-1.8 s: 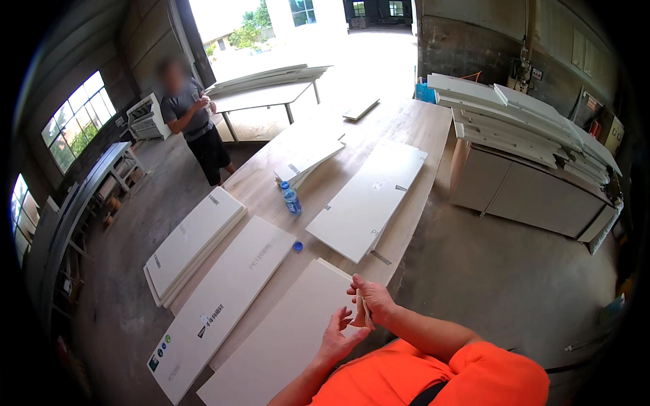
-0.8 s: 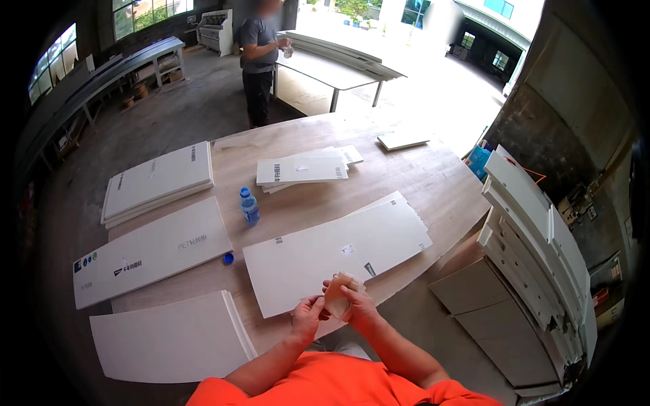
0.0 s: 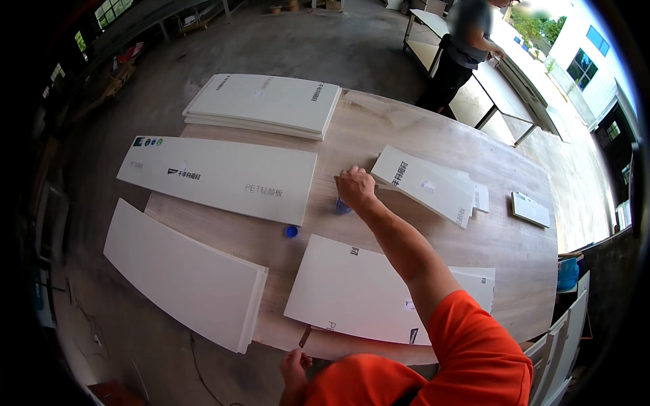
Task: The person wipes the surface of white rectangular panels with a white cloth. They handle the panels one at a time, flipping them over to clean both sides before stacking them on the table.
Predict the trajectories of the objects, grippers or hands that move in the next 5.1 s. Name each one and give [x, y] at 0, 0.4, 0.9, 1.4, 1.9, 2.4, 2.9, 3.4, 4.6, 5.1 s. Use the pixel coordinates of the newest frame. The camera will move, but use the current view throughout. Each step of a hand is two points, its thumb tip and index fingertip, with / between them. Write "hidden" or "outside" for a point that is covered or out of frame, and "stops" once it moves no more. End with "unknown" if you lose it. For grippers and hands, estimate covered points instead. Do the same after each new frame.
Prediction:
white cloth: [353, 172] [389, 197] [357, 174] [328, 242] [334, 321] [473, 317] [473, 326] [524, 323] [367, 268] [317, 334]
blue plastic bottle: [344, 201] [355, 192] [347, 204] [350, 196] stops
white panel with cut-off logo: [381, 294] [381, 294] [383, 293] [389, 298] [390, 298] [390, 298] [389, 296] [413, 328] [401, 297] [401, 297]
left hand: [296, 351]/[302, 353] [288, 342]/[292, 343] [287, 307]/[291, 306] [288, 311]/[292, 310] [266, 302]/[268, 298] [351, 296]/[347, 278] [298, 285]/[278, 275] [269, 310]/[274, 312] [286, 324]/[297, 328] [266, 316]/[279, 320]
right hand: [336, 178]/[347, 179] [387, 185]/[383, 195] [342, 183]/[351, 178] [301, 247]/[316, 226] [305, 341]/[308, 316] [458, 311]/[479, 308] [463, 328]/[478, 323] [527, 315]/[520, 325] [356, 286]/[373, 256] [312, 363]/[314, 335]

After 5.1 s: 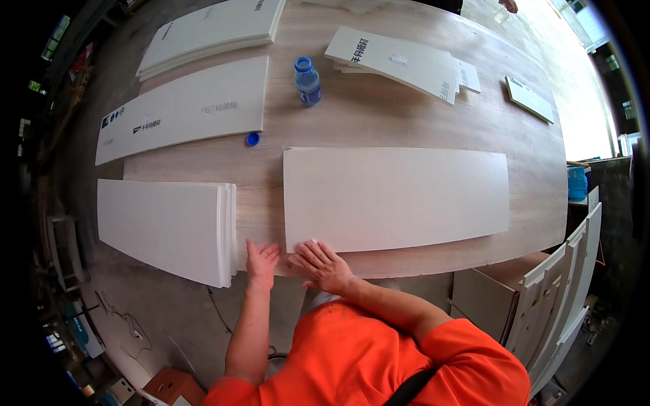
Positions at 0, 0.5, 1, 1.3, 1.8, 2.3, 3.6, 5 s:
white cloth: [305, 250] [318, 245] [451, 229] [488, 198] [491, 153] [502, 199] [243, 243] [444, 227]
white panel with cut-off logo: [398, 198] [398, 198] [398, 198] [398, 198] [398, 198] [399, 196] [158, 220] [165, 223]
left hand: [248, 239]/[267, 241] [247, 248]/[264, 246] [288, 209]/[273, 203] [289, 211]/[269, 202] [284, 205]/[265, 196] [293, 195]/[267, 198] [172, 225]/[151, 217] [327, 207]/[313, 188]
right hand: [305, 285]/[301, 251] [316, 275]/[319, 238] [438, 239]/[464, 222] [476, 198]/[497, 195] [475, 157]/[494, 150] [498, 196]/[494, 205] [234, 252]/[241, 258] [433, 228]/[459, 216]

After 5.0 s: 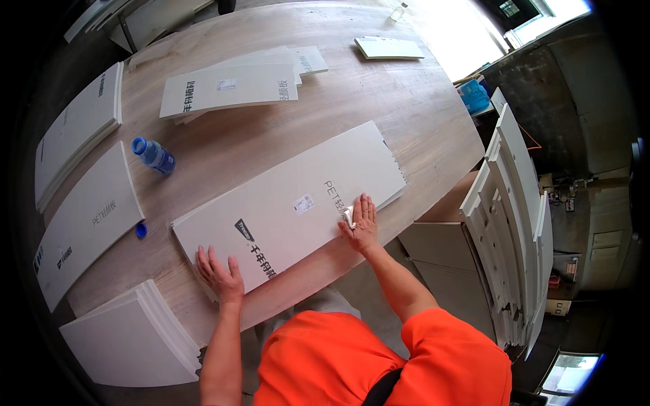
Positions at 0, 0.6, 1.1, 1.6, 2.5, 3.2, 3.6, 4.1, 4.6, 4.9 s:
white cloth: [350, 215] [295, 165] [389, 179] [400, 179] [284, 235] [149, 277] hidden hidden hidden [231, 299]
white panel with logo and PET lettering: [291, 210] [291, 210] [291, 210] [294, 219] [190, 346] [142, 341] [133, 351] [139, 347] [141, 342] [147, 341]
left hand: [230, 258]/[209, 248] [230, 266]/[207, 251] [230, 263]/[205, 252] [195, 275]/[194, 279] [134, 397]/[123, 380] [144, 376]/[130, 377] [150, 379]/[136, 377] outside/[148, 394] [110, 367]/[103, 366] [112, 361]/[101, 361]
right hand: [339, 222]/[360, 197] [295, 168]/[305, 141] [381, 180]/[395, 169] [399, 175]/[395, 185] [298, 255]/[277, 225] [156, 315]/[143, 280] [108, 351]/[91, 329] [99, 362]/[84, 342] [180, 385]/[155, 366] [211, 318]/[227, 288]

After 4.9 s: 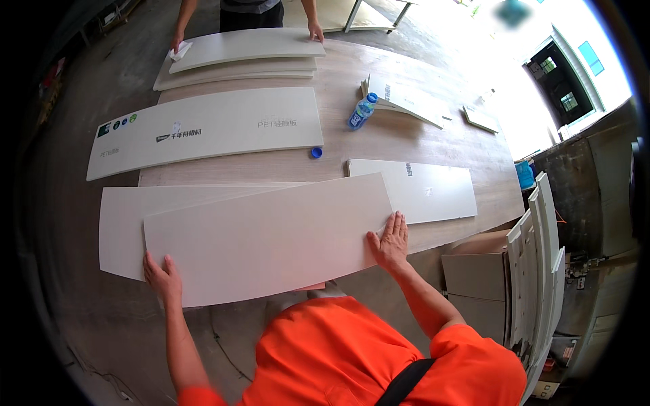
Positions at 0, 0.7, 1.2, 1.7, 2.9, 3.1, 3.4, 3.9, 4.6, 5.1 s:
white cloth: [393, 218] [379, 235] [323, 237] [340, 197] [342, 170] [352, 222] [437, 219] [470, 202] [470, 212] [484, 192]
white panel with logo and PET lettering: [269, 242] [252, 248] [210, 238] [216, 233] [231, 228] stops
white panel with small lettering and sticker: [419, 190] [419, 190] [419, 190] [419, 190] [419, 190] [419, 190] [429, 186] [431, 184] [419, 195] [430, 211]
left hand: [164, 258]/[145, 252] [141, 247]/[119, 247] [254, 272]/[275, 260] [272, 273]/[288, 274] [339, 274]/[345, 276] [334, 249]/[338, 252] [346, 225]/[338, 223] [345, 225]/[330, 221] [353, 220]/[333, 225] [385, 215]/[369, 219]
right hand: [363, 233]/[389, 212] [369, 229]/[365, 237] [315, 237]/[320, 239] [329, 192]/[329, 202] [331, 191]/[330, 174] [354, 240]/[343, 225] [423, 224]/[432, 213] [463, 201]/[469, 199] [470, 209]/[466, 211] [497, 210]/[498, 217]

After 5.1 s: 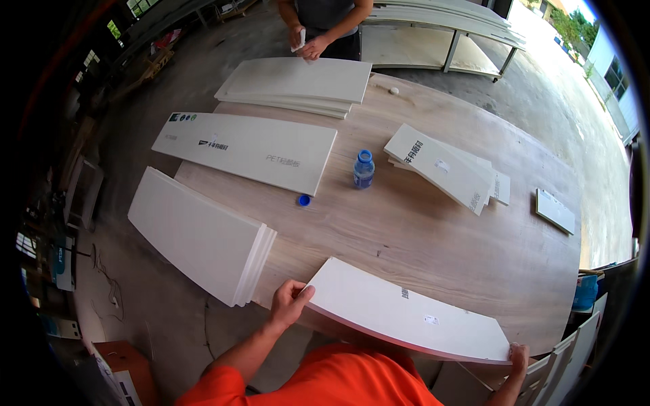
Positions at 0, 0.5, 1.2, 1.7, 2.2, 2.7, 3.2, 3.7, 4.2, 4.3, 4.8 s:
white cloth: [514, 312] [542, 291] [363, 248] [333, 236] [334, 254] [363, 315] [382, 315] [485, 322] [498, 264] [502, 274] [500, 280]
white panel with small lettering and sticker: [411, 313] [433, 280] [413, 291] [407, 292] [406, 295] [405, 297] [410, 295] [416, 291] [409, 293] stops
left hand: [314, 292]/[306, 287] [343, 245]/[339, 255] [307, 246]/[331, 266] [309, 245]/[335, 258] [314, 243]/[337, 264] [331, 254]/[338, 262] [329, 252]/[333, 259] [316, 248]/[322, 255] [308, 249]/[313, 256] stops
right hand: [514, 341]/[509, 350] [546, 283]/[539, 288] [351, 266]/[368, 242] [317, 263]/[326, 243] [314, 284]/[327, 263] [331, 333]/[350, 314] [342, 327]/[369, 313] [466, 318]/[486, 321] [474, 268]/[496, 260] [483, 277]/[504, 273] [481, 280]/[503, 281]

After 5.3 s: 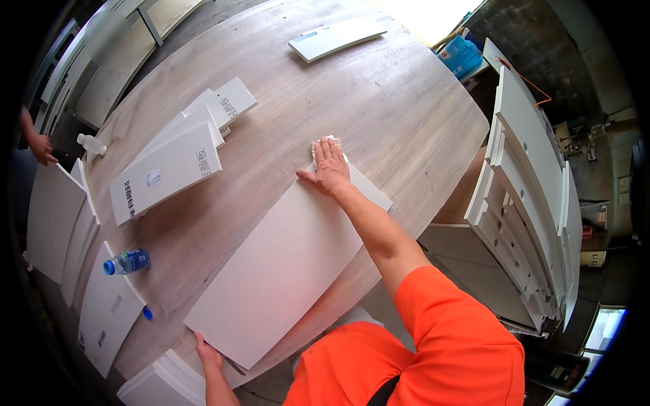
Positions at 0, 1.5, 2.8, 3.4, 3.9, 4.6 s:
white cloth: [324, 148] [200, 395] [280, 198] [188, 111] [272, 223] [317, 228]
white panel with small lettering and sticker: [284, 259] [169, 397] [164, 404] stops
stack of small white panels: [170, 165] [170, 165] [170, 165] [170, 175] [215, 234] [293, 274]
left hand: [193, 330]/[206, 323] [168, 402]/[159, 401] [167, 252]/[173, 242] [178, 190]/[188, 187] [213, 254]/[220, 244] [324, 285]/[322, 286]
right hand: [305, 174]/[328, 143] [195, 400]/[207, 399] [273, 199]/[275, 206] [185, 112]/[196, 117] [267, 219]/[278, 228] [309, 241]/[319, 230]

